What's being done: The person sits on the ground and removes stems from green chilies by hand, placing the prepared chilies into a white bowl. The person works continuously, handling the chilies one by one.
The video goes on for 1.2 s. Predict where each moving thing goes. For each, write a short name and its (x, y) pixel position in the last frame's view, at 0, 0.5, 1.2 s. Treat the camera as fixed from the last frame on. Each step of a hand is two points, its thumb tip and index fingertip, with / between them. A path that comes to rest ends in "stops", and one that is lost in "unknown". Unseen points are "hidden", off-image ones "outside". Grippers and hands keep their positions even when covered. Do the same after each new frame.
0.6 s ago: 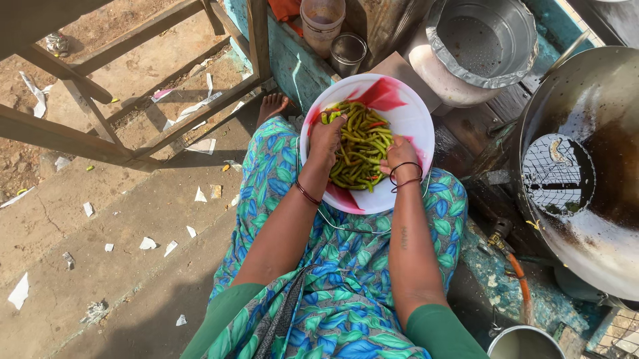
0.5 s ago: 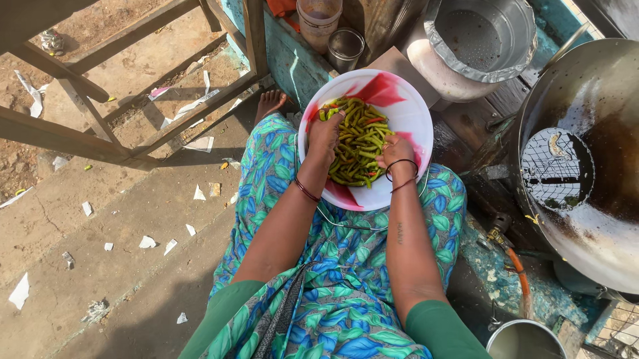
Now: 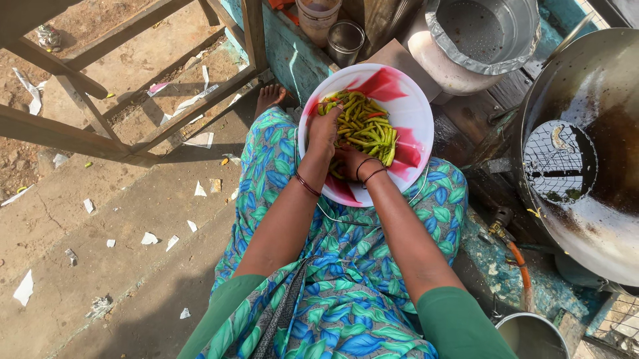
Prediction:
small bunch of green chilies: (329, 107) (330, 109) (339, 115)
left hand: (341, 105)/(336, 105) (343, 108)/(334, 100) (355, 117)/(349, 112)
right hand: (336, 169)/(328, 158) (362, 136)/(367, 127) (377, 120)/(375, 118)

